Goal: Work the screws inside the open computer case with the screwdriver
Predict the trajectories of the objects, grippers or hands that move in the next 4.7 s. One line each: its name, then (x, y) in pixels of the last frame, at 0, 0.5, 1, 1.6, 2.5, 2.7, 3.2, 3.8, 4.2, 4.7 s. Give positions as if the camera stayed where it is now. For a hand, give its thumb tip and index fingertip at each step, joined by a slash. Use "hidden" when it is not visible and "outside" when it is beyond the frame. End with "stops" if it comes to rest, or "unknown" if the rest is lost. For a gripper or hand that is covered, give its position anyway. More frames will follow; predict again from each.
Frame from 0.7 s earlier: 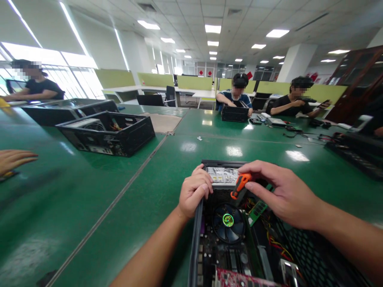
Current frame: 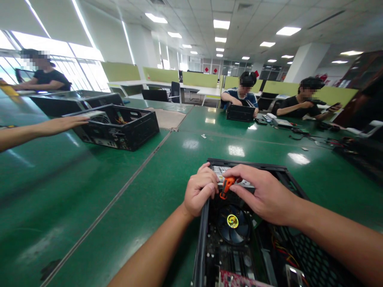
orange and black screwdriver: (225, 191) (228, 192) (232, 217) (232, 217) (273, 222) (270, 220) (271, 219) (269, 199) (256, 187) (257, 187)
right hand: (233, 188)/(224, 183) (240, 191)/(227, 183) (243, 213)/(228, 205) (242, 215)/(228, 207) (287, 215)/(272, 207) (285, 217)/(269, 207) (282, 220)/(270, 207) (282, 193)/(272, 179) (264, 184)/(255, 173) (266, 185)/(256, 174)

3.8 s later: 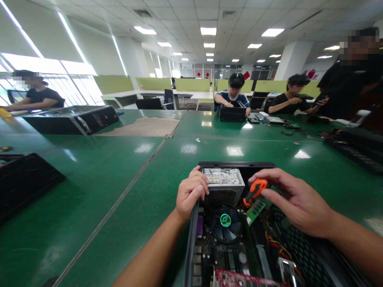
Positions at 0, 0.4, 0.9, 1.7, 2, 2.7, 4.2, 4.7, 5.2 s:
orange and black screwdriver: (251, 196) (240, 187) (241, 186) (228, 189) (211, 192) (212, 193) (215, 221) (215, 216) (246, 208)
right hand: (262, 190)/(252, 178) (247, 183)/(239, 173) (249, 183)/(240, 174) (236, 185)/(223, 176) (219, 188)/(204, 183) (219, 189)/(205, 184) (219, 227)/(215, 214) (225, 213)/(209, 207) (254, 204)/(236, 192)

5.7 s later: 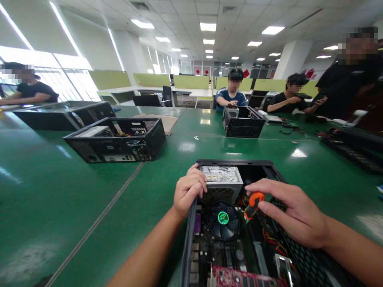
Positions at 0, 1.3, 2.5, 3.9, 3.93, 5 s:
orange and black screwdriver: (251, 209) (248, 213) (239, 187) (213, 192) (213, 192) (213, 196)
right hand: (261, 204)/(247, 193) (256, 215)/(243, 200) (244, 187)/(238, 176) (222, 188)/(208, 184) (222, 188)/(208, 184) (223, 195)/(210, 186)

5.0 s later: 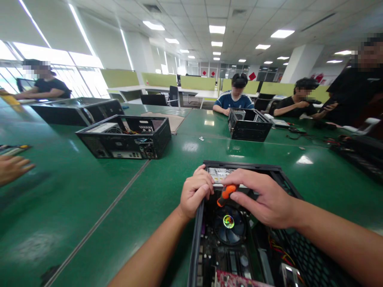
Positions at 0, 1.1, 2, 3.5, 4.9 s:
orange and black screwdriver: (223, 198) (225, 218) (261, 212) (258, 213) (252, 192)
right hand: (233, 198)/(221, 188) (234, 214)/(219, 205) (275, 203)/(258, 199) (268, 213)/(254, 197) (258, 191)/(253, 180)

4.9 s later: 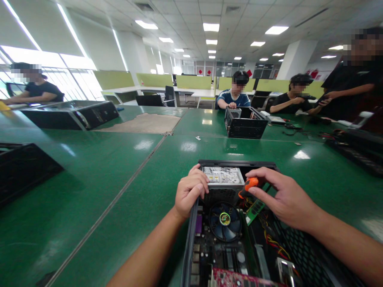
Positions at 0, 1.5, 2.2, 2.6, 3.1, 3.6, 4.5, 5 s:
orange and black screwdriver: (245, 190) (215, 186) (213, 191) (213, 190) (214, 189) (213, 190) (218, 216) (218, 215)
right hand: (251, 189)/(246, 178) (222, 183)/(211, 175) (219, 189)/(208, 180) (220, 187)/(209, 177) (221, 186)/(210, 176) (219, 189)/(209, 179) (224, 211)/(211, 204) (223, 211)/(211, 204)

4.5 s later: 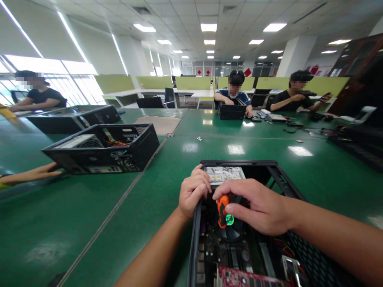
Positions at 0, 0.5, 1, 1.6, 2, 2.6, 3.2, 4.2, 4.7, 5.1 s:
orange and black screwdriver: (222, 214) (222, 214) (223, 214) (224, 219) (223, 215) (235, 211) (260, 211) (257, 209) (271, 203) (250, 213)
right hand: (227, 210)/(214, 203) (226, 210)/(215, 204) (228, 211)/(214, 207) (223, 230)/(223, 214) (230, 213)/(212, 204) (239, 212)/(230, 193) (262, 208)/(257, 197) (266, 206)/(252, 199) (278, 195)/(268, 191) unknown

